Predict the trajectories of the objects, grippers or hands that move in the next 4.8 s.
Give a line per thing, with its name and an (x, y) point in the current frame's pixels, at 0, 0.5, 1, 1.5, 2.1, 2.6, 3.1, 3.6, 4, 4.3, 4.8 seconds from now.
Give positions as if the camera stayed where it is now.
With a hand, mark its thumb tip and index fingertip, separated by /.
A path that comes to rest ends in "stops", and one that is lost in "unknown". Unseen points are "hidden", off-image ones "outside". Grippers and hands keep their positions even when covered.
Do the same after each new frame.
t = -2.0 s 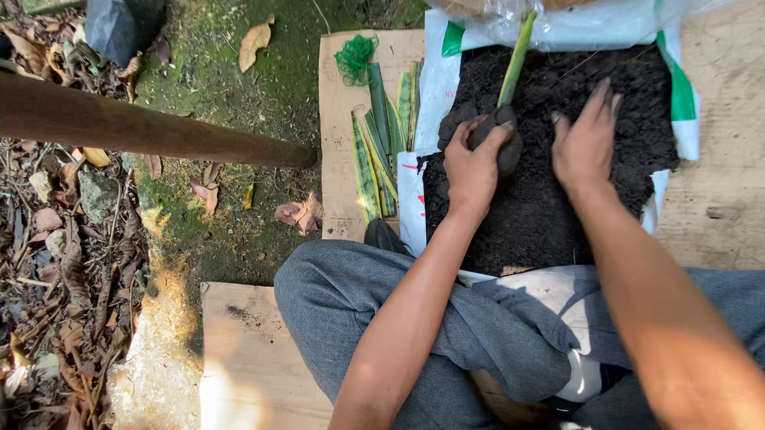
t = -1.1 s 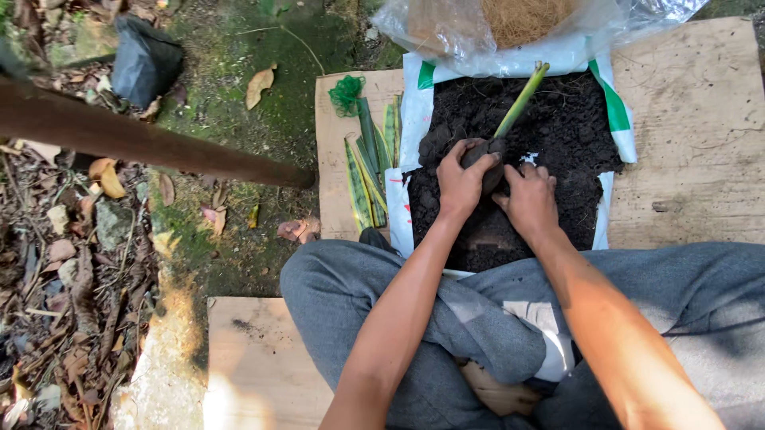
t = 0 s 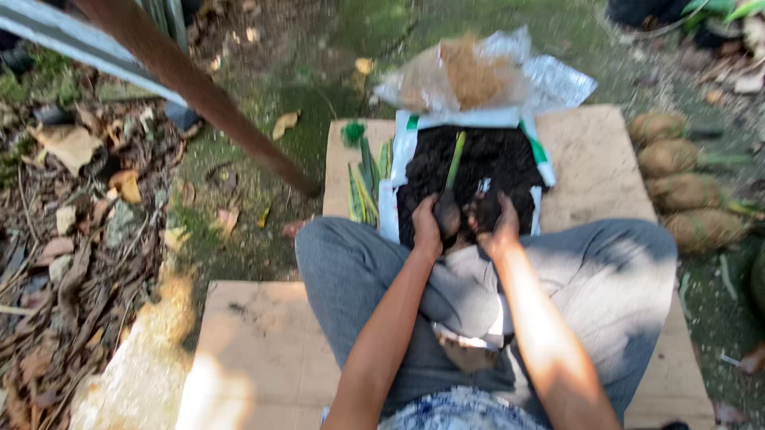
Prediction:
soil ball with snake plant cutting: (447, 209) (456, 227) (463, 222) (463, 217) (471, 222) (474, 223) (445, 221) (436, 229) (442, 234) (446, 231) (436, 218)
clump of dark soil: (486, 211) (477, 223) (490, 217) (498, 218) (497, 219) (505, 220) (481, 216) (472, 217) (475, 222) (473, 218) (482, 220)
left hand: (431, 196)/(442, 193) (440, 213)/(451, 211) (448, 202)/(460, 206) (440, 197)/(456, 199) (451, 203)/(454, 205) (453, 202)/(457, 209) (439, 206)/(444, 205) (420, 214)/(437, 215) (428, 210)/(446, 216) (440, 211)/(449, 212) (420, 197)/(442, 200)
right hand: (502, 188)/(480, 194) (484, 201)/(474, 210) (506, 196)/(484, 197) (517, 199)/(501, 196) (505, 198)/(502, 205) (518, 199)/(508, 201) (499, 191)/(484, 197) (490, 205)/(473, 206) (486, 201)/(477, 202) (481, 195)/(475, 201) (494, 198)/(484, 203)

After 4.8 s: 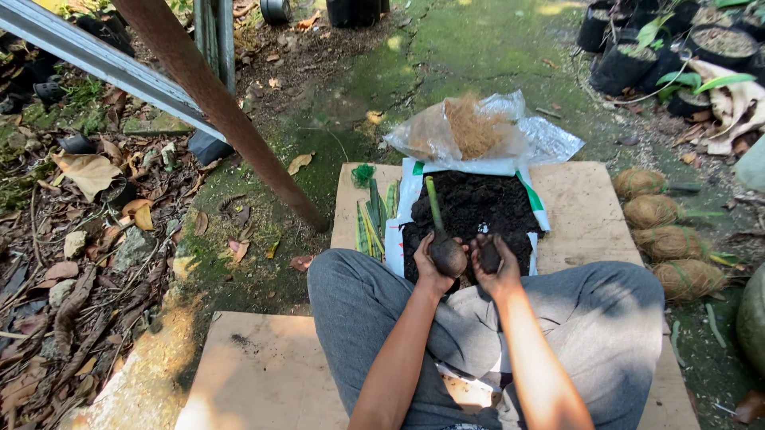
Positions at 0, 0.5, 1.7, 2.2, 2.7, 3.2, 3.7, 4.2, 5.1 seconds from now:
left hand: (431, 232)/(453, 236) (442, 229)/(454, 234) (448, 236)/(455, 242) (442, 233)/(451, 239) (441, 230)/(449, 237) (432, 228)/(452, 237) (446, 235)/(450, 237) (438, 233)/(445, 238) (444, 237)/(450, 240)

